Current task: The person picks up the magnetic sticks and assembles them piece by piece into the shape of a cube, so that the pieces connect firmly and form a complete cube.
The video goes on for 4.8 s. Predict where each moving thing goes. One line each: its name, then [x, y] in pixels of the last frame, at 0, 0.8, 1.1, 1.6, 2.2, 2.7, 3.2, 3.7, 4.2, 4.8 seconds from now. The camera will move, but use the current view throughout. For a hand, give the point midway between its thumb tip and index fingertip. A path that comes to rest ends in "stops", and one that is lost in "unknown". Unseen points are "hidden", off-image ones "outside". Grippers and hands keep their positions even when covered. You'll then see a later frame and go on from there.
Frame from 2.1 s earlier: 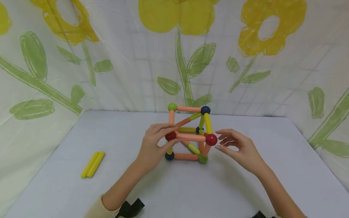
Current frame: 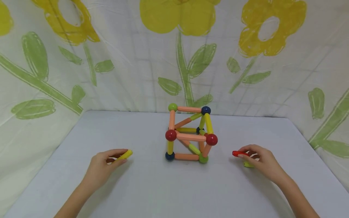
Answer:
long yellow magnetic stick: [121, 159] [173, 168] [181, 170] [184, 169] [185, 168] [187, 170] [178, 144] [176, 121] [181, 117] [184, 121]
short red magnetic stick: [240, 154] [215, 164] [207, 165] [204, 166] [203, 161] [203, 159] [187, 122] [183, 101] [191, 98] [198, 108]
left hand: [125, 156] [178, 169] [187, 171] [191, 170] [192, 166] [192, 166] [180, 138] [176, 117] [179, 119] [183, 123]
right hand: [237, 155] [210, 165] [203, 168] [198, 168] [202, 158] [204, 155] [212, 139] [206, 141] [206, 141] [213, 122]

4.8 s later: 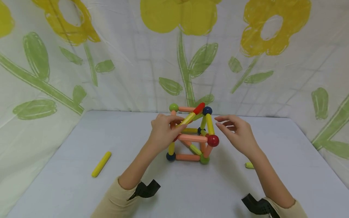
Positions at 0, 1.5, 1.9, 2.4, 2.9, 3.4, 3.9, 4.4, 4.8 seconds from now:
long yellow magnetic stick: [101, 164] [101, 164] [101, 164] [101, 164] [101, 164] [102, 162] [121, 163] [147, 165] [163, 167]
short red magnetic stick: [199, 108] [199, 115] stops
short light green magnetic stick: [250, 165] [250, 165] [250, 165] [250, 165] [252, 167] [252, 168] [242, 163] [222, 163] [210, 164]
left hand: [184, 123] [195, 117] [186, 116] [139, 131] [103, 153] [102, 162] [122, 163] [149, 165] [165, 167]
right hand: [214, 122] [204, 108] [213, 117] [233, 142] [246, 165] [247, 168] [236, 162] [216, 163] [205, 165]

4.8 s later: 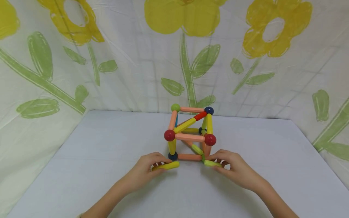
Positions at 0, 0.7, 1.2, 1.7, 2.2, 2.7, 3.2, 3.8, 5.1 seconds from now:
long yellow magnetic stick: [166, 166] [183, 166] [186, 169] [186, 165] [186, 161] [186, 161] [187, 161] [186, 155] [185, 149]
short light green magnetic stick: [213, 163] [206, 164] [203, 157] [200, 150] [199, 149] [200, 149] [200, 149] [199, 147] [202, 144]
left hand: [167, 167] [184, 168] [186, 170] [187, 163] [184, 161] [176, 165] [175, 157] [174, 154] [173, 151]
right hand: [206, 165] [198, 166] [201, 156] [210, 148] [204, 142] [204, 142] [204, 141] stops

